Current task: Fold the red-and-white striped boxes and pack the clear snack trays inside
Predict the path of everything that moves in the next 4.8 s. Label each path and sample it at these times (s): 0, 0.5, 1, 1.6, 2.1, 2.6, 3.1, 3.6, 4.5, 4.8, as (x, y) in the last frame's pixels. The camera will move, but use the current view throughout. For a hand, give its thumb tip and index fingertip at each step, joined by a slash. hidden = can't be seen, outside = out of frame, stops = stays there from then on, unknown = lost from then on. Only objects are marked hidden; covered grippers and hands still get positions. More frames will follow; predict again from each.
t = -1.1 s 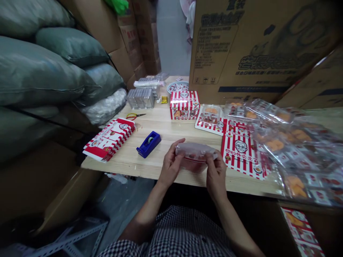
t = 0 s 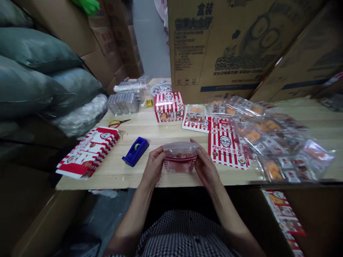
red-and-white striped box: (180, 157) (180, 158) (181, 203) (179, 208) (179, 208) (179, 208) (180, 209) (181, 209) (178, 200) (179, 207)
left hand: (172, 152)/(174, 147) (170, 152)/(175, 147) (171, 176)/(175, 169) (170, 183)/(174, 177) (172, 180)/(177, 174) (173, 179)/(176, 177) (170, 189)/(178, 180) (173, 188)/(177, 181) (191, 181)/(188, 176) (188, 179)/(187, 177)
right hand: (198, 149)/(192, 142) (194, 149)/(191, 145) (191, 173)/(186, 167) (187, 179)/(184, 176) (185, 178)/(181, 176) (182, 178)/(182, 178) (191, 182)/(182, 178) (195, 180)/(188, 176) (187, 176)/(191, 178) (190, 185)/(190, 178)

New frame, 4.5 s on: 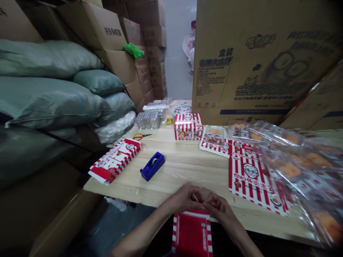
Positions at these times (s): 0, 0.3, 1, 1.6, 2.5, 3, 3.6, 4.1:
red-and-white striped box: (192, 233) (193, 242) (195, 242) (199, 246) (193, 202) (199, 189) (194, 185) (195, 180)
left hand: (209, 211)/(204, 205) (205, 209)/(204, 206) (200, 210)/(208, 210) (188, 215)/(192, 203) (148, 169)/(146, 173) (143, 177)/(141, 181) (193, 188)/(190, 178) (195, 183)/(185, 168)
right hand: (204, 204)/(209, 208) (208, 217)/(207, 207) (211, 218)/(207, 209) (217, 220)/(214, 216) (210, 194)/(206, 187) (220, 186)/(220, 177) (204, 199)/(198, 194) (205, 195)/(198, 182)

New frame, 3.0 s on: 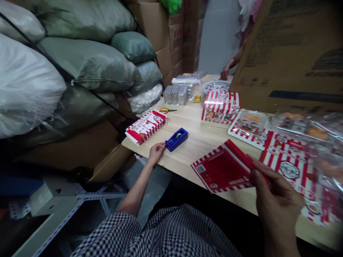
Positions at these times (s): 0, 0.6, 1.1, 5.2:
red-and-white striped box: (225, 168) (221, 164) (221, 160) hidden
red-and-white striped box: hidden (152, 126) (152, 126) (221, 176)
left hand: (166, 146)/(164, 149) (221, 166)/(219, 156) (222, 162)/(210, 147) (218, 181)/(211, 160)
right hand: (253, 172)/(255, 164) (228, 178)/(223, 173) (230, 175)/(227, 162) unknown

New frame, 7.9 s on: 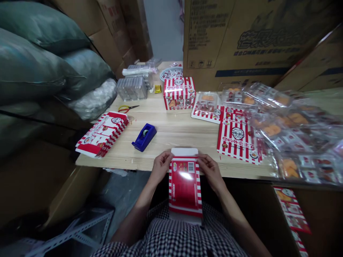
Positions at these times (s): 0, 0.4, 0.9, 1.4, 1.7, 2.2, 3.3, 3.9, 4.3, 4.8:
red-and-white striped box: (185, 184) (186, 187) (185, 189) (185, 190) (185, 188) (186, 191) (188, 193) (189, 170) (186, 176) (184, 178)
left hand: (174, 155)/(174, 159) (175, 158)/(175, 158) (176, 160)/(178, 154) (175, 159)/(179, 157) (179, 159)/(182, 154) (178, 161)/(183, 161) (180, 169)/(187, 162) (175, 168)/(180, 159) (175, 162)/(179, 151) (136, 139)/(134, 143)
right hand: (197, 159)/(197, 156) (196, 160)/(199, 163) (195, 160)/(195, 158) (194, 160)/(191, 156) (190, 158)/(187, 152) (195, 162)/(190, 161) (198, 168)/(191, 163) (207, 175)/(199, 172) (199, 168)/(194, 162) (198, 165)/(196, 159)

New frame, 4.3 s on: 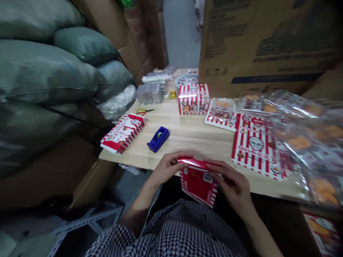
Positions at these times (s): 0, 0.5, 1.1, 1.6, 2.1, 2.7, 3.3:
red-and-white striped box: (198, 181) (196, 182) (195, 183) (202, 161) (196, 151) (199, 169) (201, 163)
left hand: (188, 165)/(192, 154) (151, 140)/(149, 144) (150, 142)/(150, 145) (148, 148)/(149, 151) (193, 153)/(180, 134) (199, 155)/(199, 146) (193, 161)/(196, 157)
right hand: (212, 174)/(206, 167) (210, 171)/(209, 165) (210, 175)/(210, 169) (218, 165)/(220, 157) (206, 168)/(202, 161) (216, 164)/(213, 158) (225, 154)/(224, 152)

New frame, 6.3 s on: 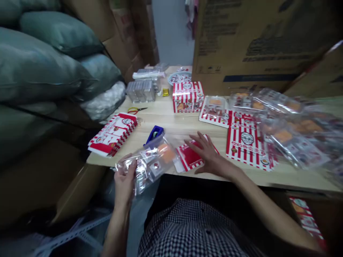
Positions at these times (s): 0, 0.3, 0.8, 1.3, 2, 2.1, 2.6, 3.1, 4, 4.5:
red-and-white striped box: (195, 153) (193, 153) (198, 170) (198, 168) (200, 168) (200, 168) (201, 167) (201, 166) (209, 155) (212, 154)
clear plastic snack tray: (147, 164) (154, 172) (158, 169) (154, 176) (160, 176) (161, 174) (165, 169) (169, 163) (209, 149) (212, 149)
left hand: (139, 160)/(134, 155) (146, 164)/(144, 159) (150, 161)/(147, 159) (143, 168)/(141, 165) (154, 166)/(154, 163) (155, 165)/(156, 162) (161, 159)/(162, 152) (162, 159)/(159, 151) (206, 158)/(198, 134) (192, 147)/(195, 135)
right hand: (195, 172)/(184, 145) (198, 169)/(181, 145) (201, 186)/(185, 160) (198, 183)/(186, 158) (197, 184)/(186, 158) (198, 184)/(187, 159) (197, 182)/(188, 158) (195, 179)/(189, 154) (222, 159)/(234, 144) (225, 149)/(225, 142)

